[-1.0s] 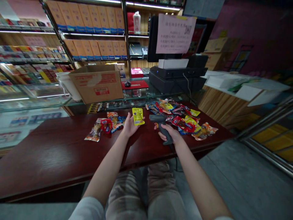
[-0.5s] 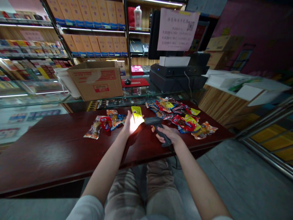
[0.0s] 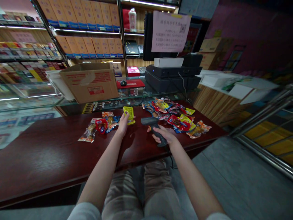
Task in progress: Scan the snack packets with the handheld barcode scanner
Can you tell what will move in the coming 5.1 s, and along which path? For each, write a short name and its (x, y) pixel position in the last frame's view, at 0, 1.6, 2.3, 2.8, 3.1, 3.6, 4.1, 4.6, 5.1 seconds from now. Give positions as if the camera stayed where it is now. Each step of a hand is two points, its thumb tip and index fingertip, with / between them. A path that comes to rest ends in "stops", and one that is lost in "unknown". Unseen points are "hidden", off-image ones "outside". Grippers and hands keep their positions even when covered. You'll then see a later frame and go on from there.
handheld barcode scanner: (155, 128) (178, 120) (178, 120) (176, 119) (160, 123) (152, 120) (149, 122) (157, 116) (167, 116)
yellow snack packet: (129, 116) (119, 120) stops
clear orange-edged snack packet: hidden (154, 111) (155, 116) (140, 117) (133, 116) (128, 119) (133, 124) (115, 114) (109, 121)
left hand: (129, 113)/(130, 110) (153, 111)/(151, 110) (160, 115)/(153, 111) (138, 114)/(139, 112) (132, 115)/(132, 114) (130, 113)/(136, 114) (137, 121)/(138, 122) (119, 117)/(110, 109) (149, 116)/(142, 114)
right hand: (153, 128)/(151, 128) (177, 118)/(173, 119) (177, 117)/(172, 119) (175, 117)/(172, 119) (157, 116)/(154, 117) (151, 118)/(148, 120) (147, 122)/(146, 122) (155, 115)/(152, 116) (166, 114)/(163, 115)

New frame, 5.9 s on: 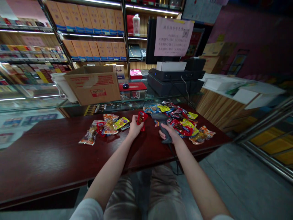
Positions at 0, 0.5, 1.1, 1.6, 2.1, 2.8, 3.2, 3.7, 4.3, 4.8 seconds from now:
handheld barcode scanner: (163, 126) (163, 125) (181, 119) (201, 125) (190, 123) (173, 119) (176, 120) stops
red snack packet: (142, 120) (144, 120) (116, 119) stops
blue snack packet: hidden hidden (151, 110) (151, 110) (151, 110) (148, 111) (148, 113) (149, 112) (156, 114) (147, 109)
left hand: (144, 124)/(139, 118) (145, 124)/(142, 118) (118, 119)/(112, 119) (158, 115)/(155, 109) (159, 119)/(158, 117) (146, 110)/(148, 110) (148, 114)/(148, 111) (149, 115)/(150, 111) (153, 120)/(158, 117) (145, 115)/(148, 110)
right hand: (161, 124)/(158, 124) (161, 124)/(160, 123) (179, 119)/(176, 118) (201, 123)/(199, 123) unknown

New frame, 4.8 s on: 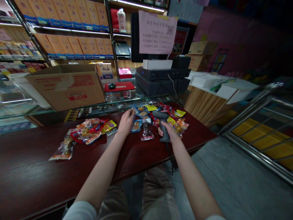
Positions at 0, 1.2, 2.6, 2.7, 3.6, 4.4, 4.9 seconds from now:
blue snack packet: (134, 111) (106, 121) hidden hidden hidden hidden hidden
blue snack packet: (136, 125) (137, 123) (116, 125) (113, 120) (113, 120) (113, 120) hidden
clear orange-edged snack packet: (138, 110) (138, 110) (138, 110) (138, 110) (137, 111) (143, 119) (119, 117)
left hand: (132, 118)/(135, 112) (140, 119)/(136, 118) (117, 117)/(119, 111) (129, 115)/(131, 111) (135, 117)/(131, 113) (140, 127)/(140, 122) (119, 121)/(119, 113)

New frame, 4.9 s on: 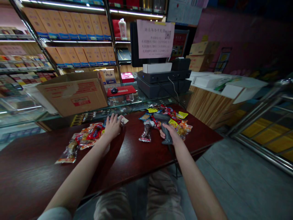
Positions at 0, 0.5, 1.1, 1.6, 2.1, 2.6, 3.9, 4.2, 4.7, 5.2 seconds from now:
clear orange-edged snack packet: (121, 120) (113, 125) (114, 127) (114, 127) (114, 127) hidden hidden hidden hidden hidden
blue snack packet: (145, 117) (145, 117) (145, 117) (138, 116) (135, 117) (125, 118) (115, 129) (115, 129) (115, 129) hidden
clear packet with dark snack: (146, 131) (146, 131) (146, 131) (146, 131) (146, 131) (146, 131) (137, 118) (143, 118) (136, 120) (108, 124)
left hand: (121, 125)/(120, 117) (121, 130)/(117, 129) (145, 117)/(142, 117) (138, 115)/(136, 115) (135, 120)/(134, 117) (125, 121)/(121, 111) (141, 124)/(137, 121) (142, 126)/(139, 121) (135, 126)/(132, 123) (127, 127)/(121, 125)
right hand: (162, 124)/(162, 125) (163, 124)/(163, 125) (164, 123)/(162, 124) (162, 125)/(159, 127) (159, 129)/(157, 130) (159, 127)/(157, 128) (164, 124)/(162, 125) (162, 126)/(160, 125) (164, 125)/(162, 124) (165, 124)/(164, 124)

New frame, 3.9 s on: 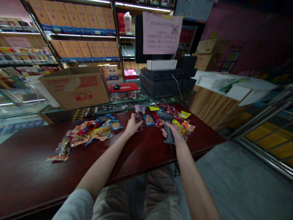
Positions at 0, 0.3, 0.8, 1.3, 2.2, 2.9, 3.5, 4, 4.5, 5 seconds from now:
handheld barcode scanner: (168, 125) (166, 125) (168, 125) (169, 124) (166, 126) (163, 128) (173, 123) (187, 125) (178, 123) (179, 125)
clear packet with dark snack: (139, 116) (144, 116) (138, 117) (110, 119) hidden hidden hidden hidden hidden hidden
blue snack packet: (148, 120) (148, 120) (148, 120) (148, 120) (149, 116) (137, 118) (122, 117) (120, 116) (120, 116) (119, 119)
left hand: (143, 122)/(139, 118) (143, 124)/(141, 118) (136, 123)/(133, 120) (128, 124)/(123, 121) (145, 115)/(143, 114) (133, 116)/(130, 116) (122, 120)/(123, 117) (131, 118)/(127, 111) (132, 123)/(125, 121) (156, 120)/(153, 118)
right hand: (166, 123)/(163, 124) (164, 124)/(161, 123) (166, 123)/(164, 123) (167, 122)/(165, 122) (164, 123)/(162, 124) (160, 127)/(158, 126) (172, 120)/(167, 120) (185, 121)/(182, 121) (177, 120)/(176, 118) (179, 120)/(178, 119)

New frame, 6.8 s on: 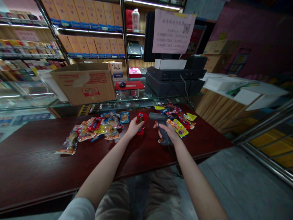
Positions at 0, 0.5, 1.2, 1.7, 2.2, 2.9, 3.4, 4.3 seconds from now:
handheld barcode scanner: (162, 126) (166, 125) (191, 126) (191, 125) (173, 125) (168, 127) (171, 126) (191, 127)
red snack packet: (141, 123) (127, 122) (123, 122) stops
clear orange-edged snack packet: hidden (168, 137) (168, 137) (171, 132) (145, 119) (145, 121) (141, 115) (131, 121)
left hand: (144, 122)/(143, 120) (130, 119)/(121, 110) (153, 127)/(152, 126) (167, 136)/(163, 134) (144, 122)/(148, 120) (143, 125)/(147, 122) (139, 121)/(139, 113) (168, 124)/(160, 123)
right hand: (159, 125)/(157, 123) (163, 123)/(160, 121) (190, 122)/(184, 123) (191, 123)/(186, 123) (170, 123)/(167, 123) (165, 125)/(163, 124) (169, 124)/(165, 124) (190, 123)/(185, 125)

